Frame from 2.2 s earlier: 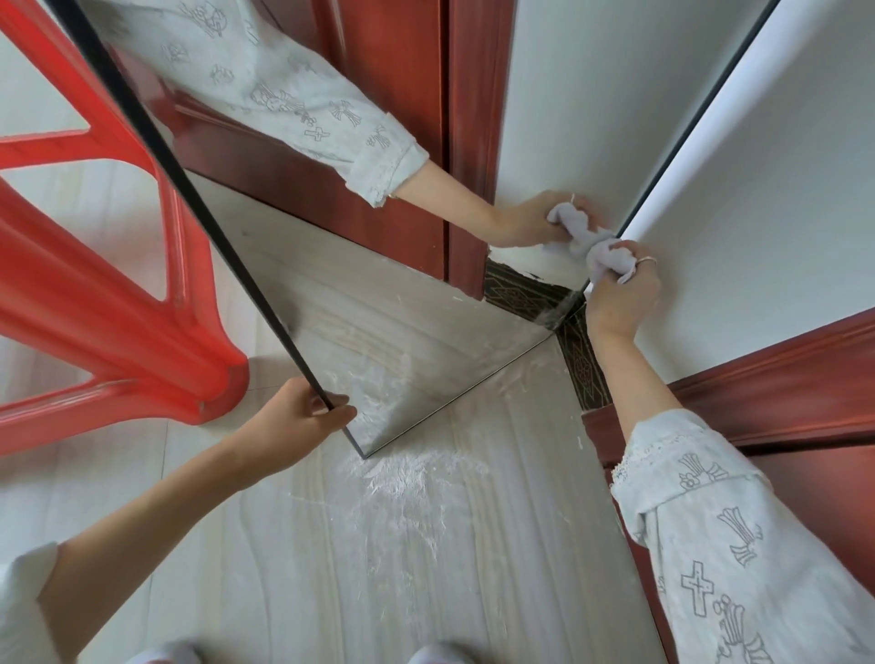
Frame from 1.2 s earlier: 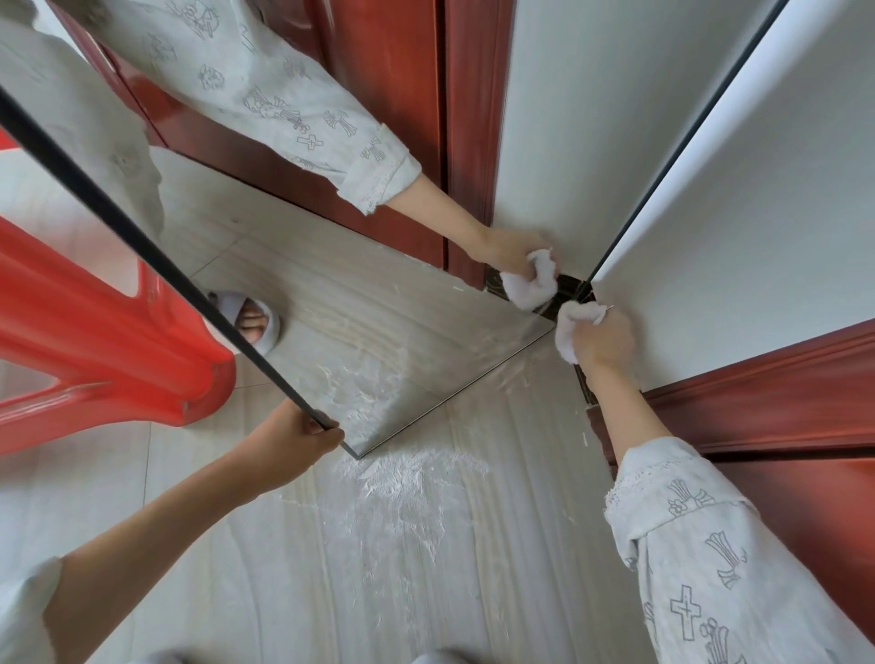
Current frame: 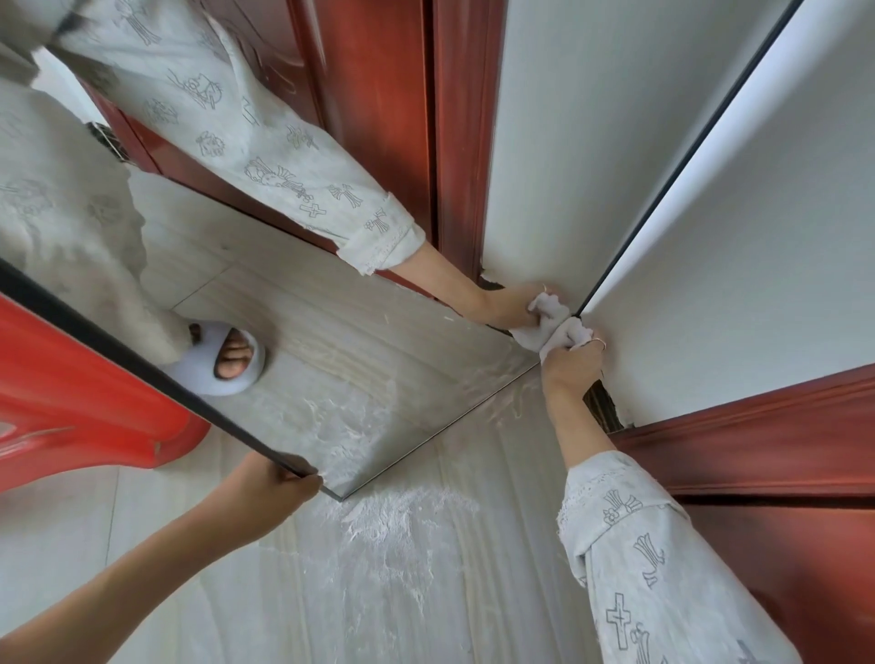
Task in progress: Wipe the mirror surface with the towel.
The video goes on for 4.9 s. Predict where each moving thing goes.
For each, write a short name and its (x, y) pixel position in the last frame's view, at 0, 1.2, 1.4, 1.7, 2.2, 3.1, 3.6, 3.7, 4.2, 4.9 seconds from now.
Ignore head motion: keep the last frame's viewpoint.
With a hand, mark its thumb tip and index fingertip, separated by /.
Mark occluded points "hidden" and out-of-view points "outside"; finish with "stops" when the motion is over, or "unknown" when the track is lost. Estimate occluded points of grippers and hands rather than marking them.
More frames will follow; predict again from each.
small white towel: (567, 338) (526, 394) (561, 360) (556, 344) (580, 332) (543, 467) (628, 663) outside (667, 620) (539, 579)
left hand: (320, 474)/(305, 500) (317, 479)/(298, 503) (317, 479)/(295, 504) (320, 477)/(298, 501) (318, 479)/(304, 501) (344, 535)/(331, 549) outside/(507, 557) (468, 559)/(497, 554) (628, 584)/(566, 455) (506, 577)/(528, 538)
right hand: (569, 347)/(574, 336) (536, 381)/(531, 370) (578, 350)/(581, 348) (563, 342)/(574, 328) (594, 333)/(607, 327) (566, 461)/(544, 439) (707, 601)/(660, 567) (780, 631)/(707, 629) (728, 623)/(644, 527) (546, 576)/(554, 522)

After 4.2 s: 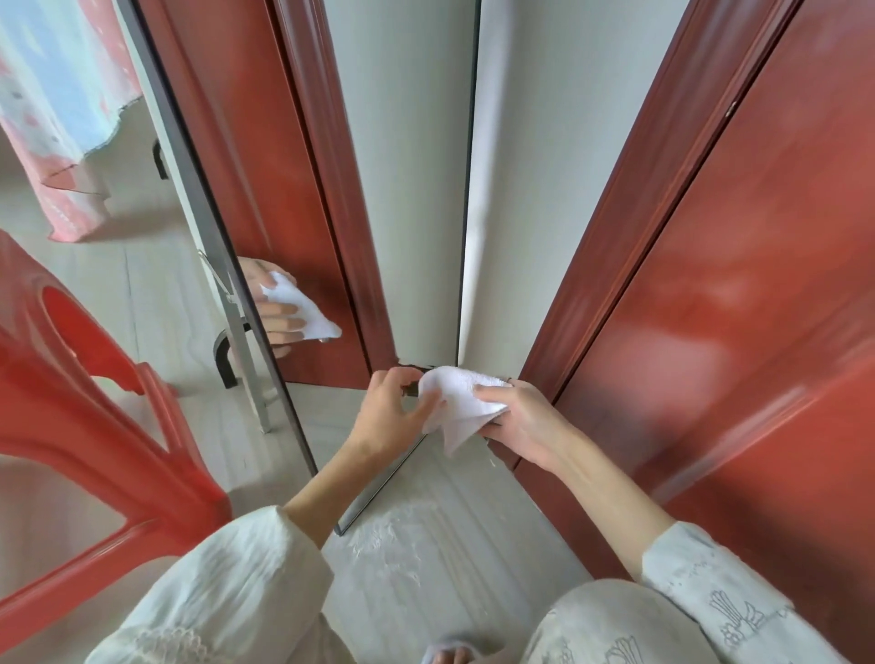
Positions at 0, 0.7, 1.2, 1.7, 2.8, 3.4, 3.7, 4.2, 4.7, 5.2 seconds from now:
small white towel: (459, 403) (439, 434) (471, 426) (457, 378) (451, 392) (455, 403) (442, 421) (443, 439) (441, 391) (436, 423)
left hand: (437, 386)/(422, 372) (423, 428)/(428, 418) (337, 505)/(328, 527) (340, 482)/(334, 480) (334, 484)/(332, 482) (335, 486)/(336, 485) (336, 486)/(342, 483) (338, 492)/(334, 494) stops
right hand: (469, 393)/(451, 387) (441, 433)/(442, 420) (477, 420)/(473, 413) (464, 381)/(471, 374) (455, 397)/(463, 387) (461, 399)/(468, 398) (447, 417)/(454, 411) (450, 432)/(445, 427) (444, 391)/(445, 377) (440, 418)/(440, 404)

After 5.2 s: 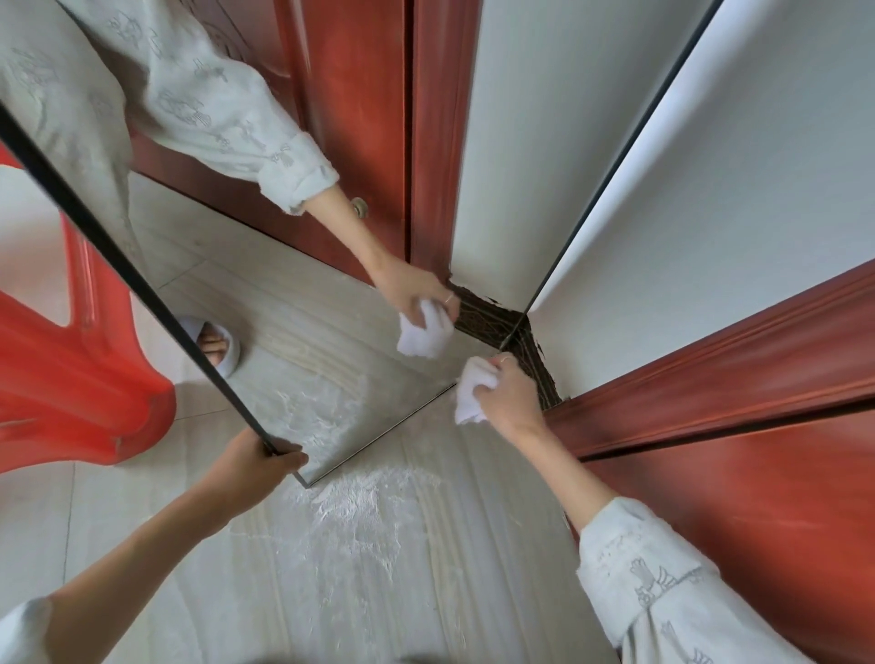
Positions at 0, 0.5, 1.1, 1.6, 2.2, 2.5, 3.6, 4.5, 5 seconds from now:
small white towel: (474, 389) (512, 339) (404, 428) (462, 386) (384, 450) (437, 417) (410, 384) (321, 503) (423, 414)
left hand: (307, 453)/(305, 456) (306, 452)/(302, 458) (308, 455)/(306, 463) (305, 454)/(298, 451) (306, 453)/(309, 449) (305, 455)/(297, 446) (289, 442)/(289, 440) (287, 440)/(288, 434) (288, 445)/(284, 449)
right hand: (483, 386)/(487, 362) (514, 345)/(529, 333) (412, 428)/(405, 414) (468, 387)/(474, 377) (399, 451)/(395, 430) (452, 414)/(455, 397) (410, 409)/(417, 370) (342, 492)/(326, 468) (434, 413)/(442, 402)

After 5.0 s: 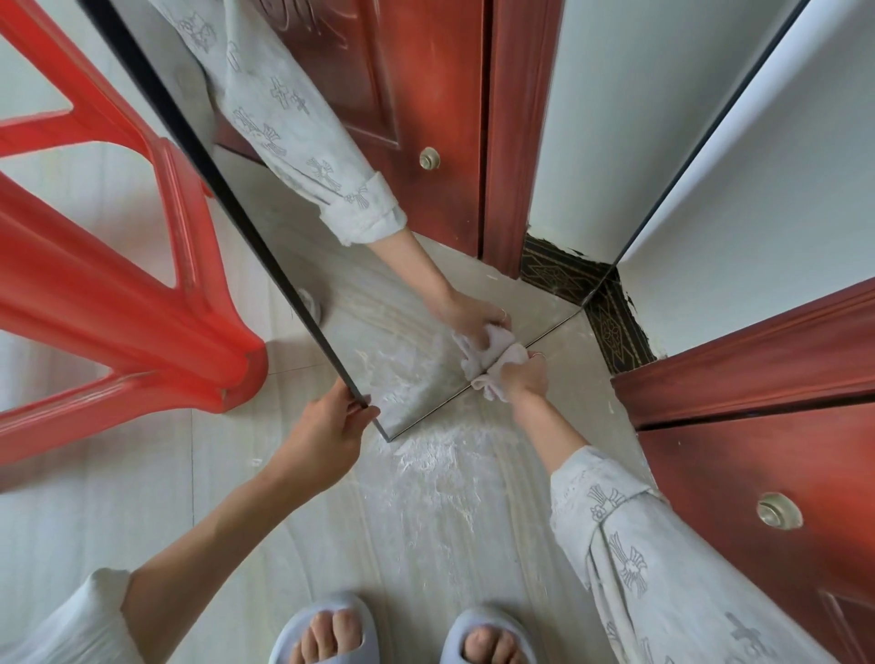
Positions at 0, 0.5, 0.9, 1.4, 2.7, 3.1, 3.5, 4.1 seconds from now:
small white towel: (500, 372) (422, 444) (481, 388) (413, 434) (389, 425) (431, 436) (428, 404) (494, 393)
left hand: (374, 399)/(373, 402) (370, 399)/(370, 400) (370, 399)/(367, 399) (368, 400)/(367, 403) (313, 404)/(362, 362) (303, 399)/(352, 350) (309, 399)/(360, 358) (298, 390)/(337, 325)
right hand: (512, 371)/(519, 361) (431, 434)/(427, 413) (494, 389)/(497, 374) (429, 427)/(440, 410) (404, 418)/(396, 408) (448, 428)/(444, 427) (436, 397)/(436, 393) (479, 361)/(472, 371)

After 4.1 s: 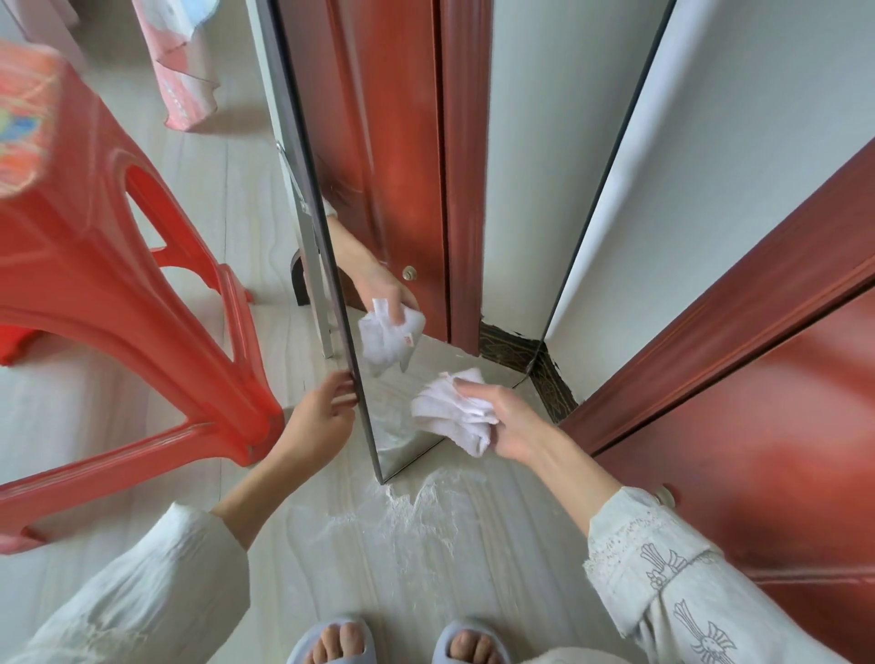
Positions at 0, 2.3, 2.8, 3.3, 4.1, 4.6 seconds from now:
small white towel: (455, 411) (507, 393) (506, 391) (507, 351) (530, 373) (531, 373)
left hand: (338, 407)/(360, 370) (377, 421)/(367, 407) (381, 414)/(372, 403) (382, 417)/(371, 406) (415, 448)/(424, 457) (547, 363)/(530, 349)
right hand: (445, 390)/(442, 399) (510, 374)/(513, 376) (512, 381)/(516, 379) (511, 343)/(514, 338) (533, 353)/(532, 349) (537, 329)/(520, 329)

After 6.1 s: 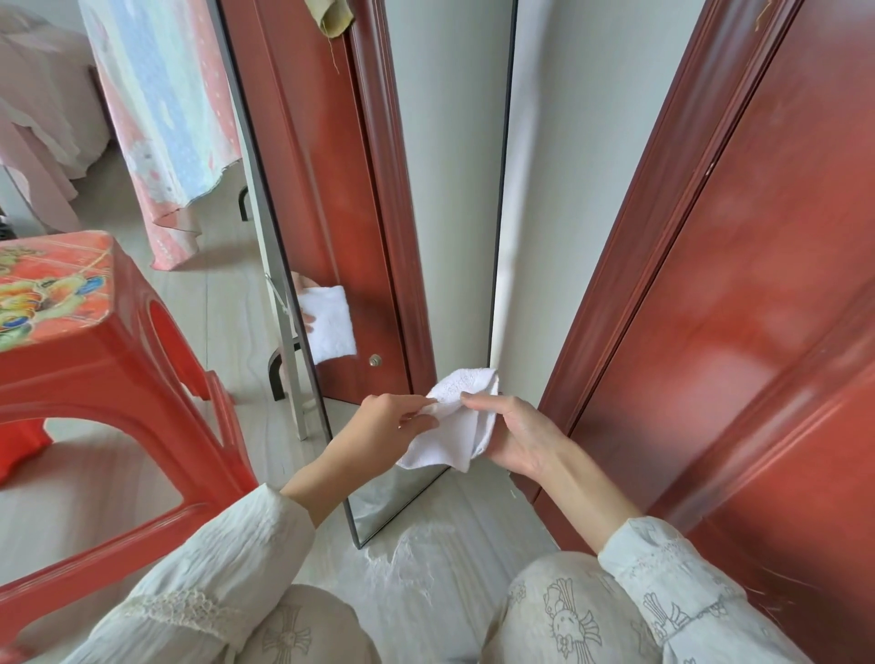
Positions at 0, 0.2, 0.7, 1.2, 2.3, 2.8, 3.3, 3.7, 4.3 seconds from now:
small white towel: (453, 420) (448, 423) (418, 443) (444, 438) (432, 449) (454, 449) (467, 445) (475, 382) (460, 440)
left hand: (434, 416)/(427, 423) (426, 403)/(405, 432) (341, 385)/(342, 386) (432, 412)/(423, 443) (417, 426)/(414, 427) (400, 479)/(414, 477) (353, 499)/(344, 481) (355, 481)/(350, 480) (351, 481)/(346, 480)
right hand: (451, 403)/(439, 402) (454, 421)/(440, 404) (458, 424)/(441, 424) (446, 412)/(431, 402) (425, 453)/(415, 450) (455, 442)/(454, 440) (461, 439)/(463, 434) (469, 381)/(472, 377) (460, 435)/(463, 441)

